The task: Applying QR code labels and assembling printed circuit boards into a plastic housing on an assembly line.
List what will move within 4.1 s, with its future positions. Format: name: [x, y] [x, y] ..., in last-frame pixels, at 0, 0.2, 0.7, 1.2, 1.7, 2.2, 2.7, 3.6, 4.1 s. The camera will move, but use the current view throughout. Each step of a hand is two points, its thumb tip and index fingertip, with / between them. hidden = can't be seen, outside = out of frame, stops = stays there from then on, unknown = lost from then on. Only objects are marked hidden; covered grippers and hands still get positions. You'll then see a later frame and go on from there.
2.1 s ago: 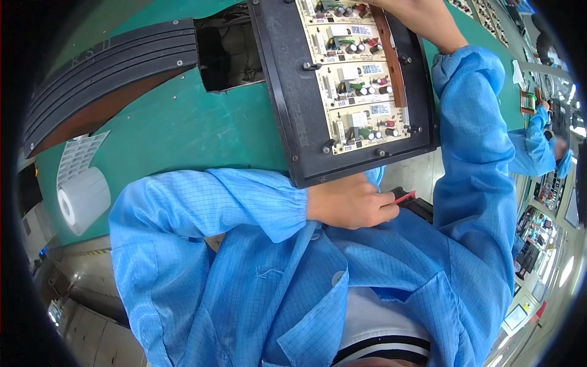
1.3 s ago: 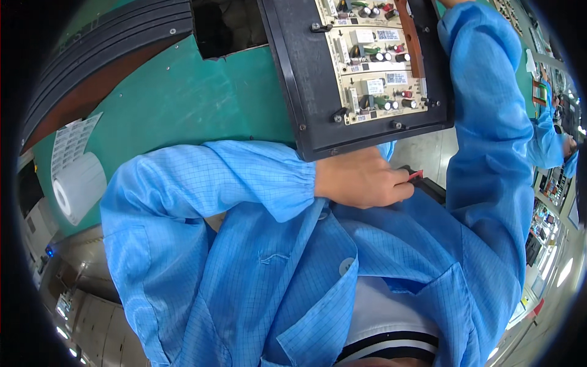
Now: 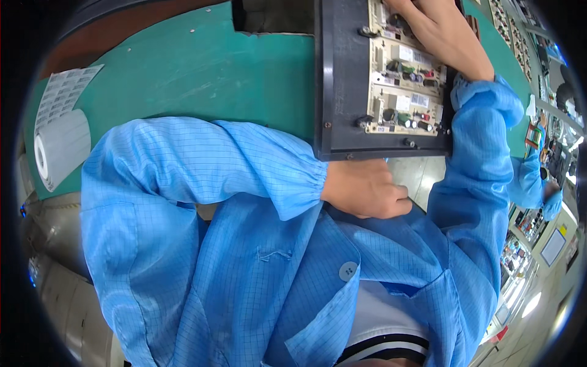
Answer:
cream circuit board panel: [405, 50] [405, 50] [405, 50] [405, 50] [405, 50] [405, 50] [405, 50] [449, 52] hidden
left hand: [381, 203]/[390, 199] [381, 203]/[389, 198] [383, 205]/[389, 198] [393, 202]/[406, 194] [377, 201]/[379, 196] [382, 204]/[382, 198] [377, 205]/[380, 199] [405, 210]/[405, 196] [406, 202]/[404, 187]
right hand: outside [395, 2]/outside [402, 98]/[376, 69] [384, 163]/[369, 144] [434, 128]/[458, 87] [455, 75]/[472, 48] [452, 34]/[463, 23] [435, 230]/[472, 143] outside

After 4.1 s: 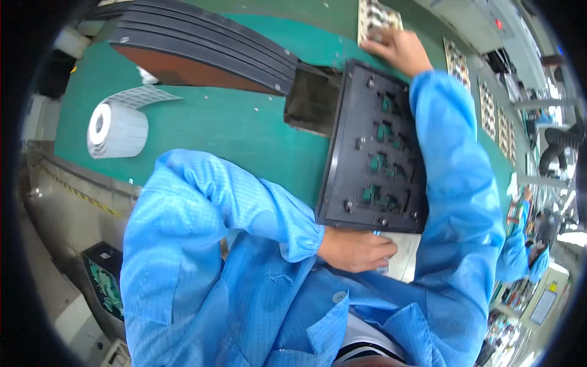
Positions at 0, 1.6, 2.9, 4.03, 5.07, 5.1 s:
cream circuit board panel: [379, 20] [385, 34] [385, 34] hidden hidden hidden
cream circuit board panel: hidden outside outside [379, 189] stops
black board carrier tray: hidden outside outside [363, 184] stops
brown clamp bar: hidden hidden outside [414, 208] stops
white QR label sheet: [381, 266] hidden [212, 245] [354, 253] [354, 264] [355, 261]
small QR code label: hidden hidden hidden hidden [351, 234] [360, 224]
small QR code label: hidden hidden hidden hidden [359, 196] [372, 196]
left hand: [384, 267]/[383, 257] [124, 11]/[133, 9] outside [339, 254]/[335, 245] [350, 270]/[333, 256] [352, 270]/[336, 256]
right hand: [364, 46]/[372, 36] [229, 227]/[230, 219] [238, 259]/[241, 250] [365, 262]/[375, 252] [387, 246]/[391, 225] [389, 247]/[393, 226]

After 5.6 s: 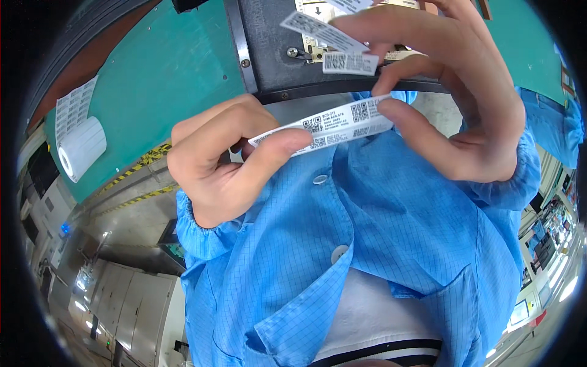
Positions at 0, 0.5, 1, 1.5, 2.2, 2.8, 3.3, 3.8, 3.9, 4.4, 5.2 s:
white QR label sheet: [326, 127] [328, 126] [326, 127] [372, 139] [404, 127] [401, 130] [406, 126] [405, 125] [403, 126] stops
small QR code label: [344, 117] [336, 110] [344, 115] [381, 2] [385, 18] [389, 20] stops
small QR code label: [349, 63] [347, 75] [309, 52] hidden hidden outside stops
small QR code label: [323, 33] [348, 60] [319, 68] hidden hidden hidden hidden outside outside outside outside
small QR code label: [350, 4] [339, 6] [309, 5] hidden hidden hidden hidden hidden hidden hidden hidden
left hand: [307, 140]/[279, 135] [315, 150]/[284, 143] [319, 162]/[286, 146] [382, 185]/[366, 175] [382, 150]/[376, 139] [386, 150]/[373, 137] [385, 142]/[378, 136] [379, 136]/[376, 132] stops
right hand: [365, 104]/[337, 45] [388, 83]/[355, 24] [393, 108]/[361, 44] [405, 16]/outside [397, 3]/outside outside unknown

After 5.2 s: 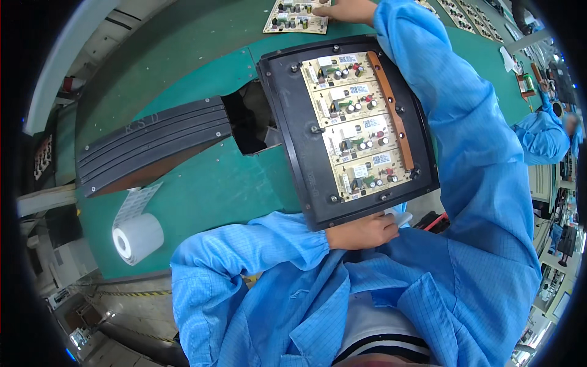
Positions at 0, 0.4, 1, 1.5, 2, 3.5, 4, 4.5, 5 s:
cream circuit board panel: [298, 11] hidden hidden hidden hidden hidden hidden outside outside
right hand: [318, 9]/outside [317, 9]/[312, 2] [396, 45]/[381, 19] [343, 57]/[331, 39] [323, 106]/[309, 68] [418, 169]/[396, 119] [373, 219]/[359, 201] [361, 195]/[355, 176] [348, 211]/[353, 178]

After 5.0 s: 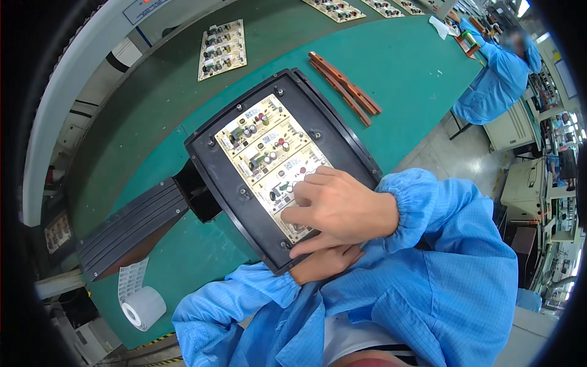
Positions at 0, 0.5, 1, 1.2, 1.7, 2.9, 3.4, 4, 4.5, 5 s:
cream circuit board panel: [273, 165] [262, 83] [285, 20] [280, 23] [302, 18] stops
white QR label sheet: hidden [362, 232] [364, 231] [361, 230] [354, 231] [392, 142] [370, 138] [375, 140] [389, 140] [395, 132]
left hand: [358, 254]/[361, 239] [363, 248]/[350, 248] [362, 248]/[351, 248] [358, 246]/[349, 247] [356, 248]/[341, 251] [94, 297]/[98, 284] [54, 245]/[55, 250] [94, 230]/[95, 234] [97, 214]/[95, 221] [99, 216]/[84, 214]
right hand: [300, 248]/[295, 218] [282, 152]/[281, 110] [280, 45]/[286, 29] [296, 42]/[292, 27] [373, 69]/[371, 79] [409, 107]/[404, 117] [390, 101]/[381, 115] [392, 101]/[382, 115] [403, 102]/[401, 120] [408, 99]/[398, 111]

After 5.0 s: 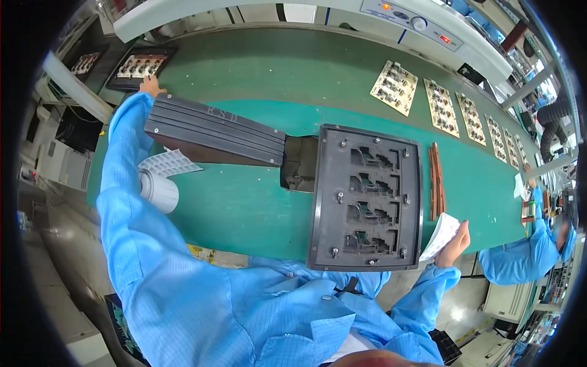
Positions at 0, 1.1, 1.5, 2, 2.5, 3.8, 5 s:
cream circuit board panel: [140, 66] hidden hidden hidden [415, 236] [392, 205] [392, 205]
black board carrier tray: [140, 69] hidden hidden [445, 170] [413, 240] [392, 208] [392, 208]
brown clamp bar: hidden hidden hidden hidden [399, 184] [415, 195] [415, 195]
white QR label sheet: [440, 237] [419, 229] [421, 229] [422, 232] [397, 299] [393, 274] [390, 281]
left hand: [164, 93]/[153, 77] [210, 68]/[226, 43] [194, 52]/[192, 47] [323, 111]/[314, 95] [341, 269]/[329, 260] [380, 279]/[368, 269] [373, 288]/[360, 281]
right hand: [465, 221]/[453, 224] [447, 207]/[435, 219] [450, 209]/[440, 219] [450, 212]/[441, 224] [435, 293]/[426, 295] [412, 278]/[429, 242] [410, 280]/[420, 246]

